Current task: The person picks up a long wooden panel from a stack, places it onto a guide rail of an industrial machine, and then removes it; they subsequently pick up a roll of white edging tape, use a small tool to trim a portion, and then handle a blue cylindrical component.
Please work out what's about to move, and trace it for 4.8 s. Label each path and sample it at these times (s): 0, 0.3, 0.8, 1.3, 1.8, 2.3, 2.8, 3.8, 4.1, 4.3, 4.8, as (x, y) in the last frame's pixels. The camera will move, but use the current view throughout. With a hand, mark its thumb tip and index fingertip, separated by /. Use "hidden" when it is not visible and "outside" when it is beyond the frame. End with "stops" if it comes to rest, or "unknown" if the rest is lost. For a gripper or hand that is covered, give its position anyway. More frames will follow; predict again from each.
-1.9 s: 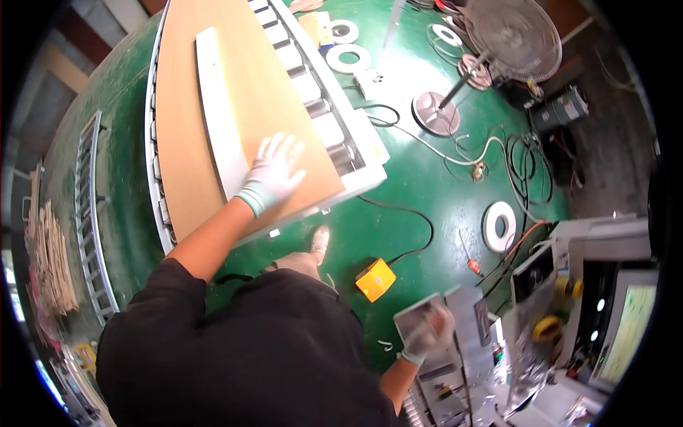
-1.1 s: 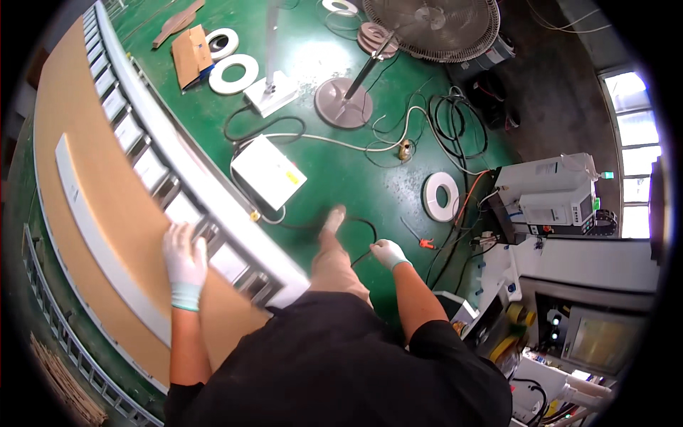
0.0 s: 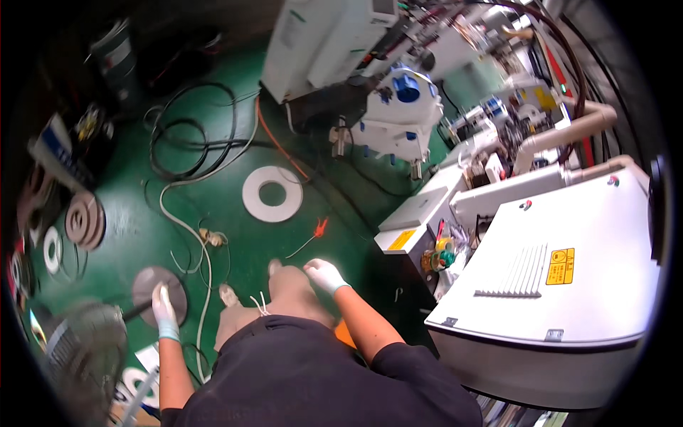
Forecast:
white edging tape roll: (272, 193) (272, 193) (272, 193) (269, 191) (266, 181) (249, 188) (371, 130) (480, 194) (471, 200) stops
left hand: (161, 288)/(162, 283) (236, 238)/(230, 232) (273, 220)/(272, 206) (264, 219)/(274, 209) (269, 185)/(264, 190) (249, 181)/(243, 197) (376, 127)/(369, 140) (484, 194)/(475, 204) (486, 200)/(470, 208) (487, 206)/(472, 211) (479, 192)/(471, 196)
right hand: (307, 269)/(308, 268) (302, 256)/(304, 257) (293, 247)/(298, 244) (306, 230)/(311, 232) (303, 233)/(302, 235) (383, 208)/(380, 213) (401, 203)/(397, 207) (418, 225)/(418, 235) (438, 227)/(434, 235) (438, 228)/(436, 236) (433, 235)/(428, 243)

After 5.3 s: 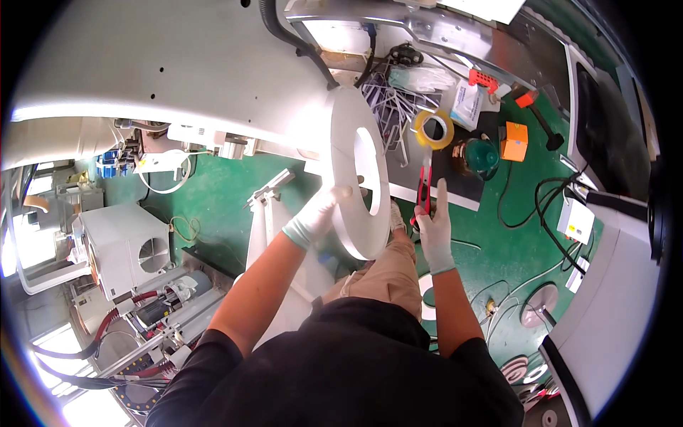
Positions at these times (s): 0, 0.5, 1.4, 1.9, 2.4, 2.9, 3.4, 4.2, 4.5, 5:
white edging tape roll: (357, 173) (353, 180) (353, 177) (357, 181) (351, 177) (354, 185) (347, 188) (344, 187) (342, 178) (358, 192)
red utility knife: (424, 188) (359, 197) (356, 171) (396, 194) (394, 202) (396, 228) (392, 231) (407, 228) (412, 184) (406, 146)
left hand: (346, 189)/(362, 180) (329, 185)/(330, 177) (338, 183)/(348, 187) (343, 188)/(348, 183) (311, 177)/(342, 176) (318, 133)/(345, 148) (304, 138)/(338, 152) (299, 141)/(335, 155) (301, 146)/(331, 160) (341, 193)/(353, 195)
right hand: (418, 206)/(434, 183) (370, 211)/(372, 192) (359, 182)/(361, 177) (397, 194)/(397, 194) (396, 213)/(397, 209) (397, 234)/(397, 238) (395, 235)/(395, 238) (406, 230)/(407, 236) (404, 192)/(413, 187) (368, 213)/(373, 213)

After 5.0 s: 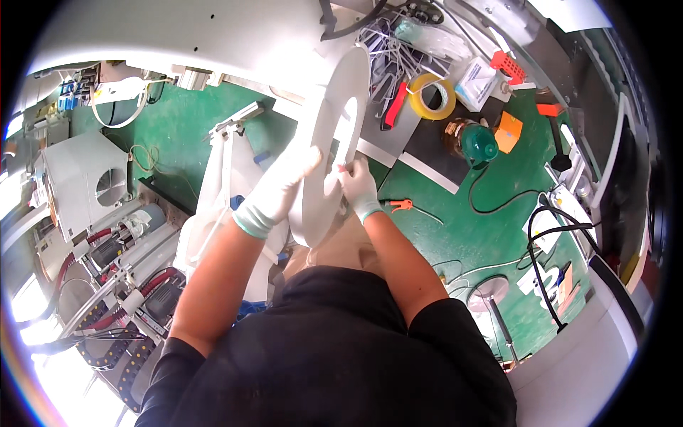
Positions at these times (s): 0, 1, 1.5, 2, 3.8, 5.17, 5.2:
white edging tape roll: (332, 146) (251, 228) (258, 248) (239, 276) (236, 257) (186, 216) (188, 217)
white hinged reel guard arm: hidden (206, 236) (206, 236) (206, 236) (143, 132) (136, 175) (136, 175)
left hand: (313, 153)/(327, 153) (263, 272)/(264, 231) (266, 286)/(263, 258) (250, 293)/(254, 279) (239, 265)/(251, 263) (189, 225)/(196, 221) (191, 225)/(197, 222)
right hand: (338, 169)/(343, 169) (275, 234)/(274, 232) (426, 6)/(426, 10) (285, 120)/(287, 110) (96, 111)/(103, 107) (171, 211)/(186, 213) (171, 212)/(187, 215)

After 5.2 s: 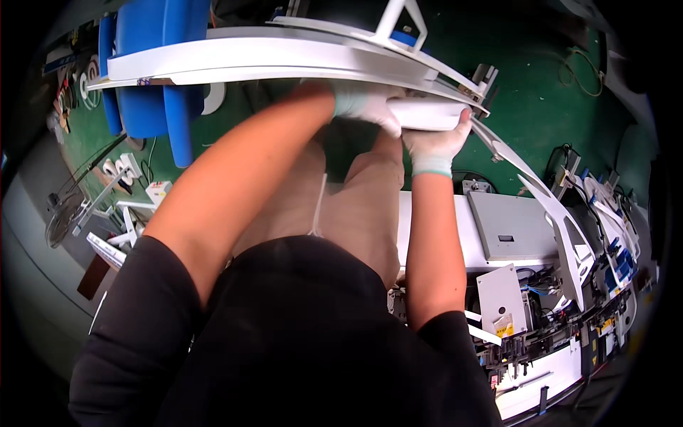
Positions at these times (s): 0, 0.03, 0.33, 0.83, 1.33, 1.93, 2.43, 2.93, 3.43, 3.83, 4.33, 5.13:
white edging tape roll: (425, 114) (422, 110) (433, 105) (439, 103) (427, 92) hidden hidden hidden hidden hidden hidden hidden
white hinged reel guard arm: (539, 192) (539, 192) (539, 192) (539, 192) (539, 192) (539, 192) (549, 186) (529, 181) (479, 168) (479, 168) (413, 137) (372, 110)
left hand: (394, 138)/(402, 109) (393, 132)/(398, 105) (363, 96)/(364, 86) (392, 64)/(382, 50) (387, 59)/(377, 47) (392, 63)/(383, 51) (372, 88)/(374, 75) (285, 99)/(308, 102) (264, 156)/(276, 159) (269, 127)/(273, 124) (295, 72)/(300, 66) (303, 102)/(361, 84)
right hand: (470, 111)/(444, 85) (470, 105)/(444, 79) (476, 102)/(454, 75) (478, 104)/(461, 80) (447, 79)/(431, 71) (516, 170)/(495, 145) (573, 228)/(571, 222) (529, 177)/(530, 179) (346, 52)/(340, 42) (344, 86)/(346, 78) (458, 105)/(440, 94) (485, 97)/(465, 85)

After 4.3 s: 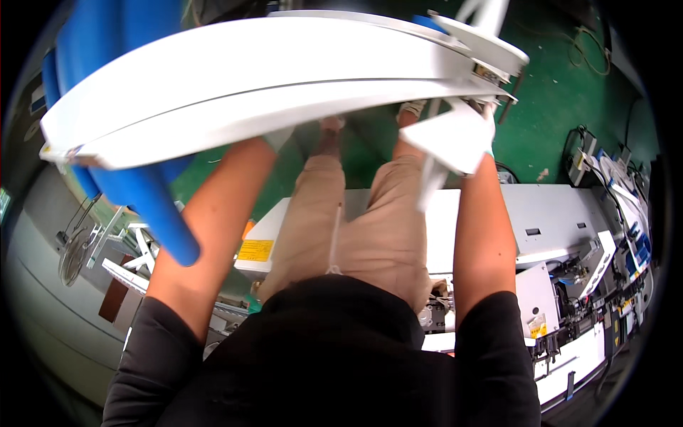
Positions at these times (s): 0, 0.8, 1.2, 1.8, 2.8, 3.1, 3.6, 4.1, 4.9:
white edging tape roll: hidden hidden hidden hidden hidden hidden hidden (524, 144) (494, 326)
white hinged reel guard arm: (446, 144) (429, 150) (461, 131) (445, 132) stops
left hand: (304, 80)/(308, 71) (383, 186)/(426, 117) (377, 198)/(431, 113) (271, 82)/(269, 76) (274, 83)/(274, 78) (284, 96)/(287, 92) (344, 75)/(355, 86) (397, 93)/(388, 62) (254, 32)/(266, 15)
right hand: (483, 100)/(463, 88) (512, 91)/(487, 76) (494, 123)/(472, 124) (430, 150)/(433, 144) (459, 127)/(452, 122) (497, 81)/(491, 81) (502, 95)/(500, 104) (535, 163)/(511, 197) (512, 294)/(524, 249)

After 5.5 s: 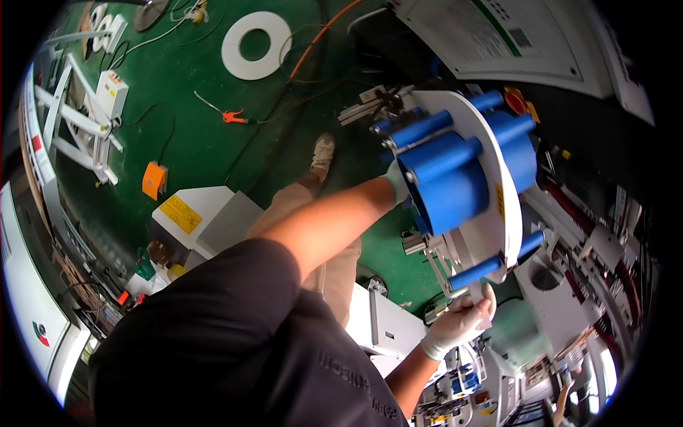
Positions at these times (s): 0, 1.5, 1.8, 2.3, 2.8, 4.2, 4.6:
white edging tape roll: (477, 296) hidden hidden hidden hidden (475, 161) (476, 160)
left hand: (433, 161)/(436, 158) (415, 127)/(424, 134) (417, 124)/(428, 134) (420, 127)/(426, 129) (415, 114)/(425, 123) (409, 109)/(418, 118) (410, 109)/(422, 121)
right hand: (488, 302)/(484, 286) (419, 167)/(429, 150) (416, 213)/(423, 205) (404, 219)/(405, 208) (380, 242)/(388, 232) (496, 229)/(507, 199) (486, 205)/(493, 178)

